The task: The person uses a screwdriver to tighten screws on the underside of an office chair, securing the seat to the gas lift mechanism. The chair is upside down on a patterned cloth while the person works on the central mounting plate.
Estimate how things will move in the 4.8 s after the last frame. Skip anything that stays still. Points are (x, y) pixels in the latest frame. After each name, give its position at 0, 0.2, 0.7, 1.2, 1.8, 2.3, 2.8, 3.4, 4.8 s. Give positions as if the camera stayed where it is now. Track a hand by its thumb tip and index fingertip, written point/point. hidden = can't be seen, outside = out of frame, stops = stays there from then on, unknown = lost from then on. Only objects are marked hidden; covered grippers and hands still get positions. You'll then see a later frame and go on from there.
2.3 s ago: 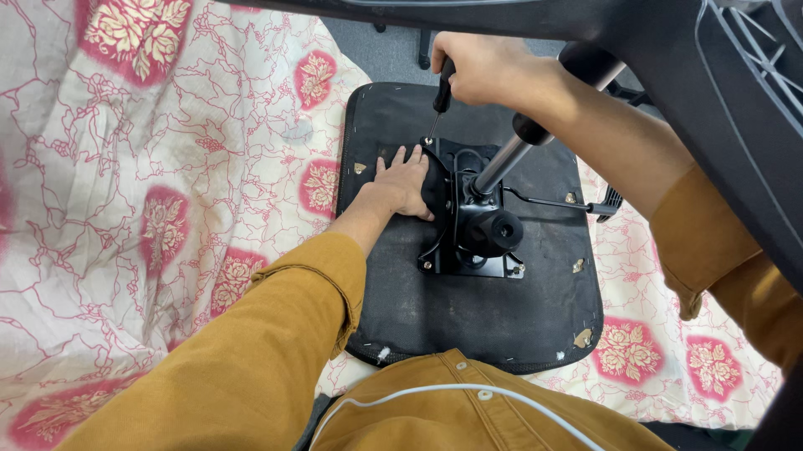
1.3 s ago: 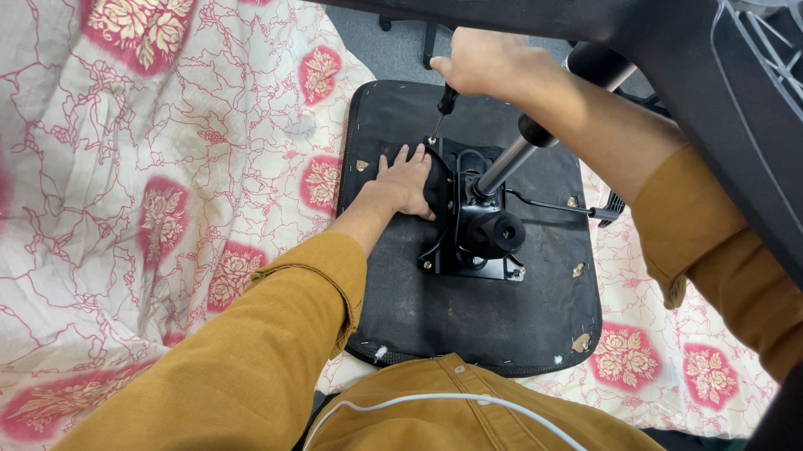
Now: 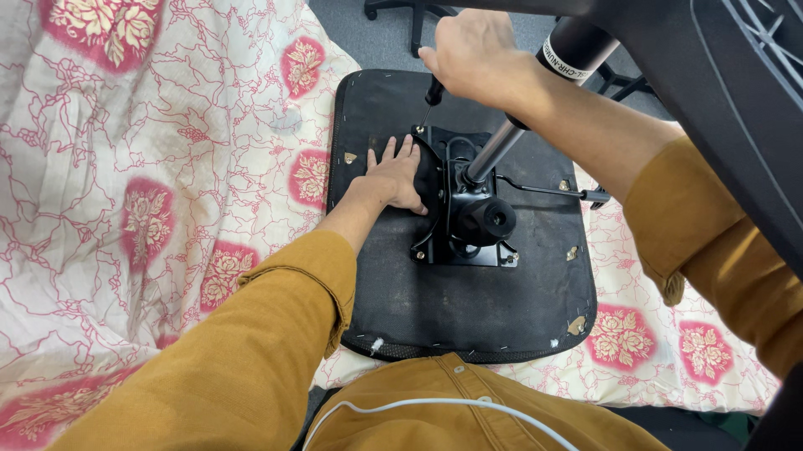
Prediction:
right hand: (421, 55)/(457, 59) (421, 54)/(463, 77) (457, 69)/(436, 57) (424, 53)/(435, 53) (442, 62)/(424, 51) (432, 56)/(457, 63) (421, 56)/(453, 64) (424, 57)/(452, 58) (418, 40)/(448, 62)

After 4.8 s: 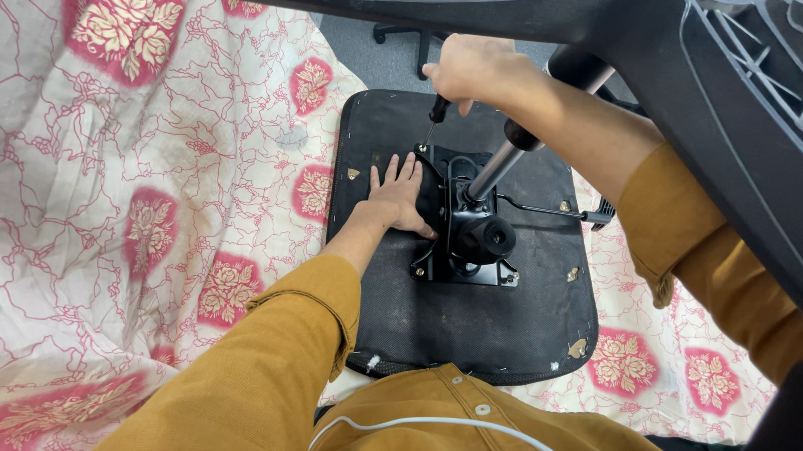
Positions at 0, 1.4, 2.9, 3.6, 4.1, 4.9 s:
right hand: (428, 70)/(456, 91) (455, 88)/(449, 91) (451, 85)/(436, 75) (425, 73)/(451, 74) (448, 85)/(433, 71) (444, 88)/(454, 69)

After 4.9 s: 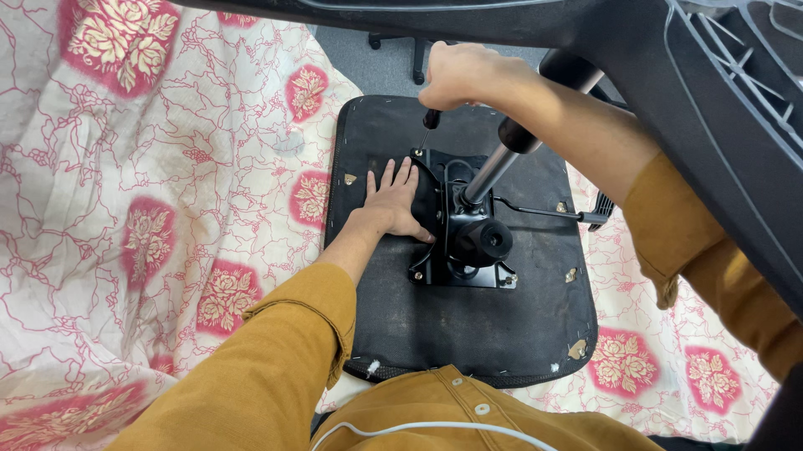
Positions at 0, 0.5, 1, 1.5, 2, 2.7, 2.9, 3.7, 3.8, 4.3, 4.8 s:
right hand: (439, 94)/(449, 75) (441, 97)/(448, 94) (447, 102)/(461, 103) (438, 104)/(432, 86) (426, 73)/(447, 61) (446, 97)/(429, 83) (432, 92)/(430, 85) (455, 85)/(427, 59) (449, 88)/(424, 69) (423, 78)/(447, 85) (446, 95)/(430, 83)

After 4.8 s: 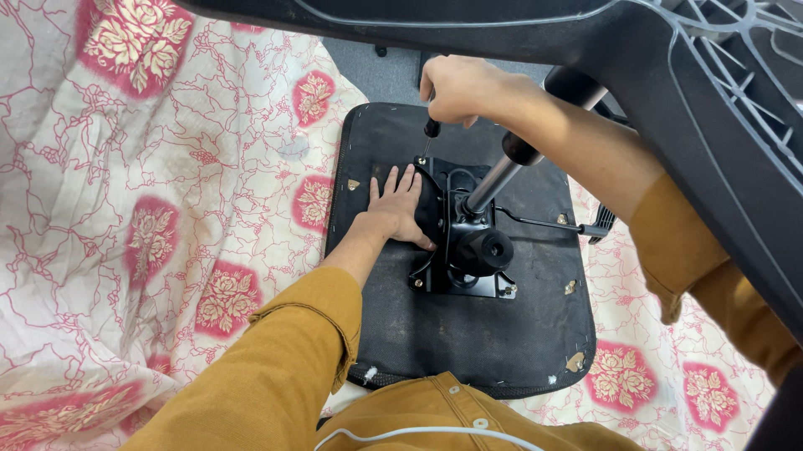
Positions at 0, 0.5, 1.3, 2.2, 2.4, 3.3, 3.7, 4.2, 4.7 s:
left hand: (429, 252)/(416, 173) (430, 251)/(417, 171) (438, 243)/(418, 177) (451, 280)/(428, 183) stops
right hand: (449, 105)/(433, 92) (433, 101)/(455, 102) (461, 113)/(440, 100) (446, 108)/(434, 96) (443, 103)/(434, 97) (449, 100)/(430, 87) (430, 90)/(448, 91) (435, 131)/(454, 111) (422, 103)/(436, 94)

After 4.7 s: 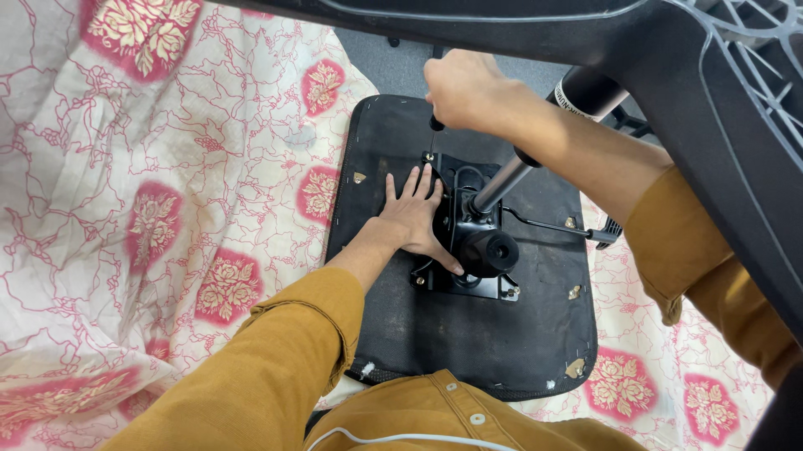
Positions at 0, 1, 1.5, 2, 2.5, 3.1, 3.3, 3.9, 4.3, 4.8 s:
right hand: (435, 101)/(450, 92) (448, 95)/(460, 91) (437, 89)/(466, 122) (450, 80)/(438, 64) (443, 83)/(467, 91) (437, 89)/(446, 67) (451, 100)/(440, 83) (444, 96)/(459, 95) (445, 103)/(442, 89) (446, 107)/(455, 106)

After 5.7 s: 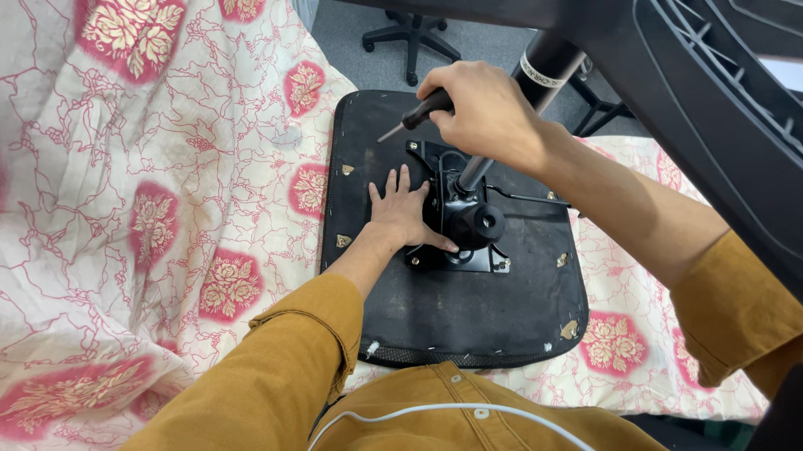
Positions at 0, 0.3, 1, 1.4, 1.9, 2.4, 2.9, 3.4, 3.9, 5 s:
black-handled screwdriver: (417, 116) (425, 107) (531, 116) (628, 141) (614, 182) (625, 170) (609, 195) (615, 210) (606, 223) (599, 233)
black wheeled chair base: (621, 13) (601, 21) (628, 27) (651, 14) (653, 24) (629, 23) (620, 17) (596, 19) (598, 24) (581, 34)
left hand: (453, 256)/(424, 180) (442, 246)/(413, 183) (489, 117)/(458, 89) (607, 114)/(566, 59) (626, 89)/(599, 47) (603, 89)/(574, 52) (603, 94)/(566, 61) (584, 97)/(543, 69) (587, 98)/(546, 67) (545, 278)/(527, 253)
right hand: (436, 113)/(428, 96) (445, 106)/(438, 81) (557, 126)/(568, 107) (686, 149)/(674, 139) (682, 162)/(664, 152) (673, 155)/(655, 146) (648, 164)/(605, 170) (624, 197)/(626, 180) (614, 208)/(614, 187) (602, 222)/(602, 208)

